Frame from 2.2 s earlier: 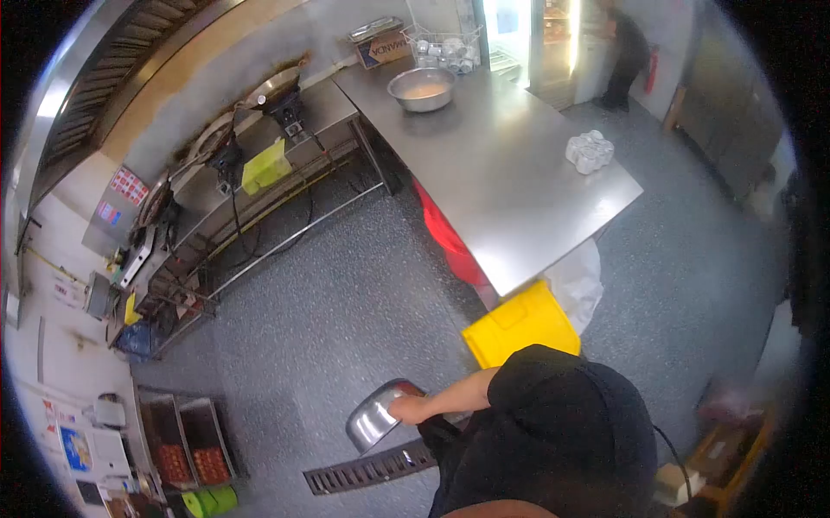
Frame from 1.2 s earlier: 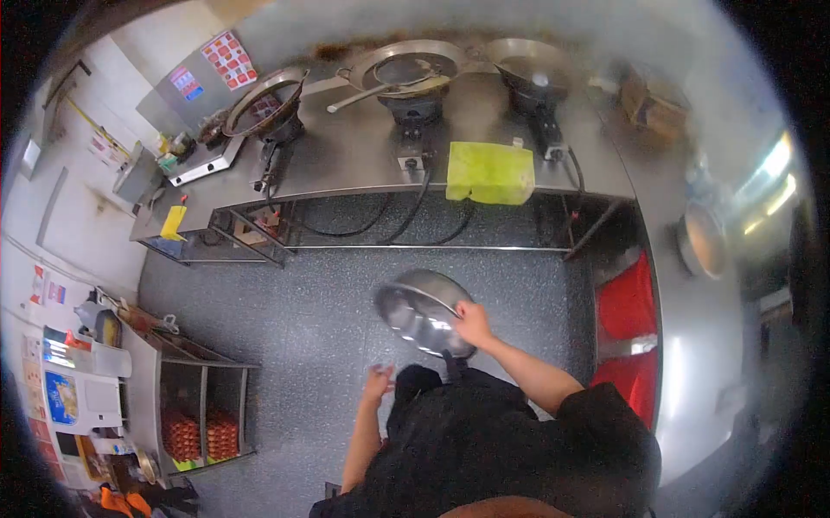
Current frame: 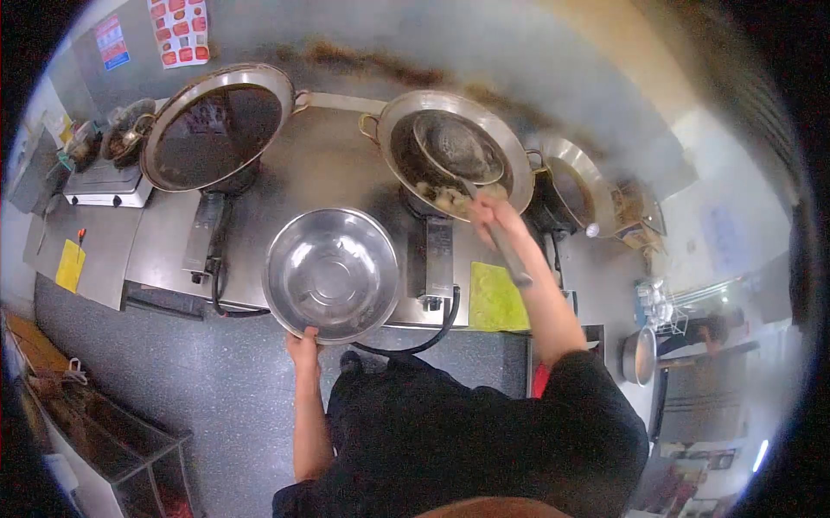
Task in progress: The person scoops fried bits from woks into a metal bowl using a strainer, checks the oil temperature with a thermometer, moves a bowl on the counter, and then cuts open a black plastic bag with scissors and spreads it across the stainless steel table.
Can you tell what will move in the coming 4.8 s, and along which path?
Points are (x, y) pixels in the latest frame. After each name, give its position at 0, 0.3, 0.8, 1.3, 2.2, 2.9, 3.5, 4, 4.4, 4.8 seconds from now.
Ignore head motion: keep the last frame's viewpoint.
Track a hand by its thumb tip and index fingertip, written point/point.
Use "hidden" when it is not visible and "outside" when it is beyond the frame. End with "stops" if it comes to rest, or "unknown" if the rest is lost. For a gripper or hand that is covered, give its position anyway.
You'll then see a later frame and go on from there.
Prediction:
large stainless steel bowl: (332, 276) (337, 260) (343, 256) (343, 256) (349, 256) (359, 253) stops
long-handled mesh strainer: (463, 162) (488, 158) (514, 133) (511, 157) (463, 168) (453, 156) (365, 238) (363, 245) (395, 193) (511, 134)
left hand: (313, 329)/(304, 320) (324, 308)/(312, 304) (408, 345)/(393, 334) (457, 299)/(422, 276) (340, 311)/(312, 312) (343, 318)/(319, 310) (331, 401)/(316, 397) (338, 426)/(332, 424) (341, 411)/(331, 407) (338, 414)/(328, 410)
right hand: (477, 193)/(475, 203) (517, 223)/(519, 231) (554, 212)/(561, 197) (543, 221)/(545, 225) (515, 239)/(512, 247) (510, 247)/(503, 246) (470, 300)/(464, 276) (466, 304)/(461, 281) (499, 296)/(493, 275) (555, 222)/(552, 212)

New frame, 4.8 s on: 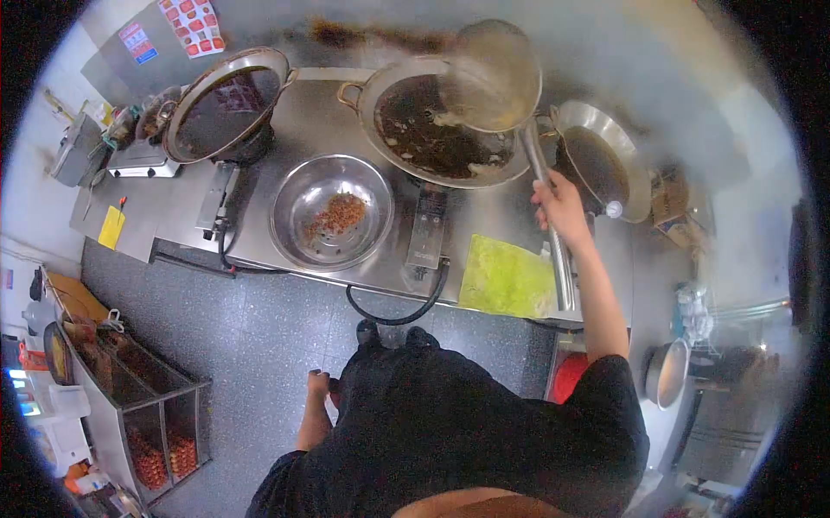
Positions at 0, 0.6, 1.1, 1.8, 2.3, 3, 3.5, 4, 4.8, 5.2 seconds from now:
large stainless steel bowl: (332, 212) (332, 212) (332, 212) (332, 208) (331, 210) (336, 210) (347, 201) (358, 203) (352, 202) (347, 202)
long-handled mesh strainer: (499, 91) (491, 115) (445, 126) (385, 121) (338, 207) (341, 197) (464, 98) (521, 99) (439, 129) (416, 117)
left hand: (326, 374)/(320, 370) (325, 370)/(318, 365) (322, 348)/(313, 338) (315, 252)/(297, 245) (316, 257)/(301, 251) (317, 258)/(303, 253) (320, 246)/(313, 248) (327, 245)/(318, 244) (328, 250)/(320, 252) (317, 251)/(313, 250)
right hand: (537, 186)/(539, 175) (523, 187)/(522, 186) (490, 200)/(487, 207) (449, 257)/(452, 231) (427, 290)/(422, 260) (432, 290)/(429, 259) (513, 213)/(517, 189) (540, 181)/(543, 173) (486, 205)/(480, 204) (457, 225)/(459, 207)

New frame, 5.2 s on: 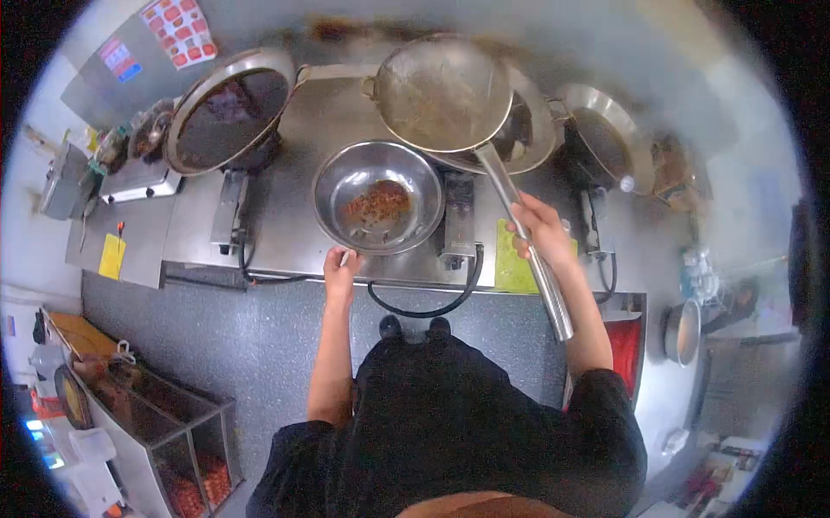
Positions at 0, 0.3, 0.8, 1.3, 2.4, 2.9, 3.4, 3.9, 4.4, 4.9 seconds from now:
long-handled mesh strainer: (451, 107) (403, 147) (383, 196) (376, 209) (384, 213) (384, 213) (384, 213) (384, 213) (384, 213) hidden
dial probe thermometer: (626, 184) (626, 184) (626, 184) (626, 184) (623, 181) (595, 186) (519, 164) (536, 175) (533, 166) (533, 166)
left hand: (353, 252)/(349, 251) (347, 263)/(339, 248) (349, 269)/(338, 251) (348, 274)/(340, 256) (430, 357)/(414, 348) (415, 375)/(412, 369) (399, 371)/(388, 363) (415, 364)/(405, 356) (438, 357)/(431, 348) (584, 351)/(580, 344)
right hand: (514, 211)/(509, 193) (478, 274)/(482, 239) (467, 289)/(460, 259) (455, 281)/(449, 273) (629, 183)/(629, 177) (605, 186)/(604, 177) (529, 163)/(526, 156) (545, 172)/(541, 166) (580, 251)/(588, 232) (587, 409)/(584, 409)

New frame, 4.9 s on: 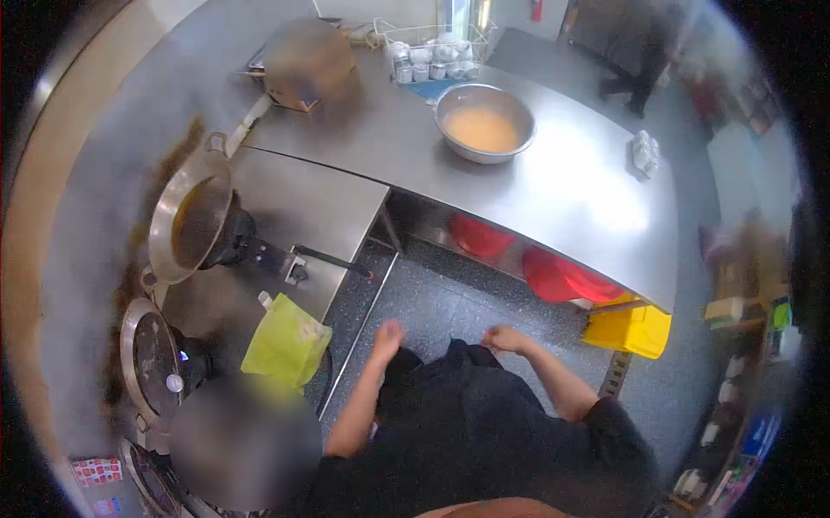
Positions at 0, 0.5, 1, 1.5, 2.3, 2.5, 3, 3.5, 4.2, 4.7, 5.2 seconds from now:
metal bowl of yellow-orange liquid: (484, 123) (484, 120) (463, 120) (372, 113) (308, 117) stops
shrink-wrapped six-pack of cans: (645, 154) (645, 154) (645, 154) (645, 154) (645, 154) (645, 154) (641, 147) (558, 123) (374, 97) (381, 101) (381, 101)
left hand: (402, 329)/(397, 326) (453, 139)/(446, 142) (429, 134)/(427, 132) (351, 149)/(346, 147) (307, 142)/(307, 149) (334, 145)/(332, 161) (386, 55)/(375, 55) (392, 52)/(384, 48) (391, 41)/(384, 40) (399, 46)/(389, 50) (401, 43)/(388, 48)
right hand: (484, 344)/(485, 343) (509, 185)/(510, 186) (495, 147)/(501, 145) (415, 123)/(420, 121) (502, 184)/(501, 189) (571, 176)/(573, 180) (635, 149)/(653, 152) (559, 140)/(569, 119) (389, 113)/(388, 95) (545, 208)/(550, 200) (576, 323)/(581, 324)

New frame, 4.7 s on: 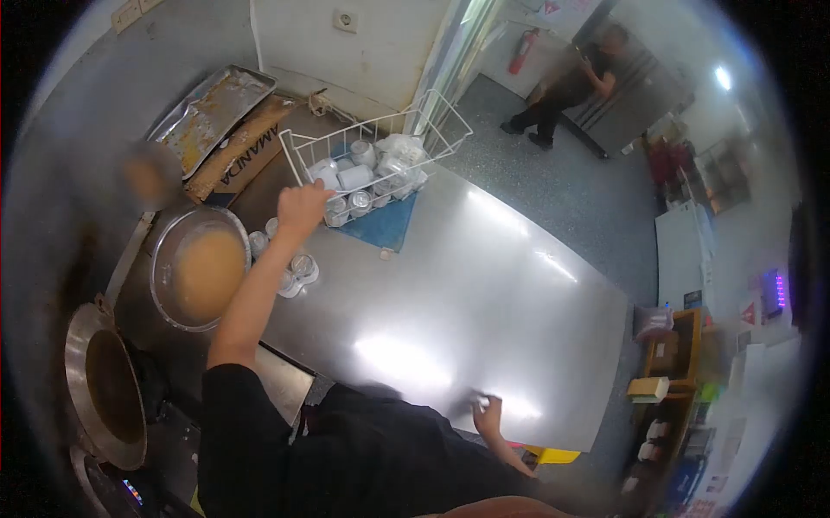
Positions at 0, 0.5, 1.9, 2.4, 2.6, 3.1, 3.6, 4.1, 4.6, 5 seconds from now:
white wire basket of cans: (370, 170) (370, 178) (389, 184) (389, 184) (389, 184) (389, 184) (389, 184) hidden hidden hidden
left hand: (330, 193)/(316, 194) (333, 196)/(312, 202) (609, 467)/(603, 461) (633, 437)/(626, 435) (653, 418)/(644, 423) (683, 321)/(679, 321) (669, 307)/(665, 307) (673, 218)/(669, 218) (667, 193)/(664, 194) (659, 172)/(657, 172)
right hand: (473, 406)/(481, 395) (483, 494)/(489, 490) outside (645, 469)/(643, 470) (671, 431)/(670, 431) (688, 372)/(684, 374) (747, 267)/(750, 263) (743, 220)/(746, 219) (733, 188)/(736, 189) (723, 167)/(726, 167)

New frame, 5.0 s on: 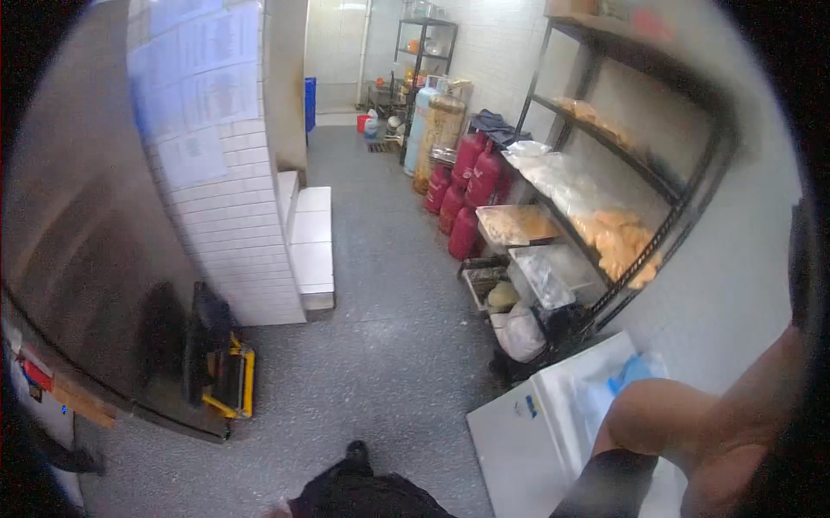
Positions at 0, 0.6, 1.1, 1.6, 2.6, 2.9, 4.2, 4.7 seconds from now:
black plastic sheet or bag: (501, 132) (501, 132) (501, 132) (509, 129) hidden hidden (423, 195) (389, 283)
left hand: (291, 479)/(285, 479) (349, 268)/(345, 276) (355, 220)/(350, 224) (480, 127)/(482, 121) unknown

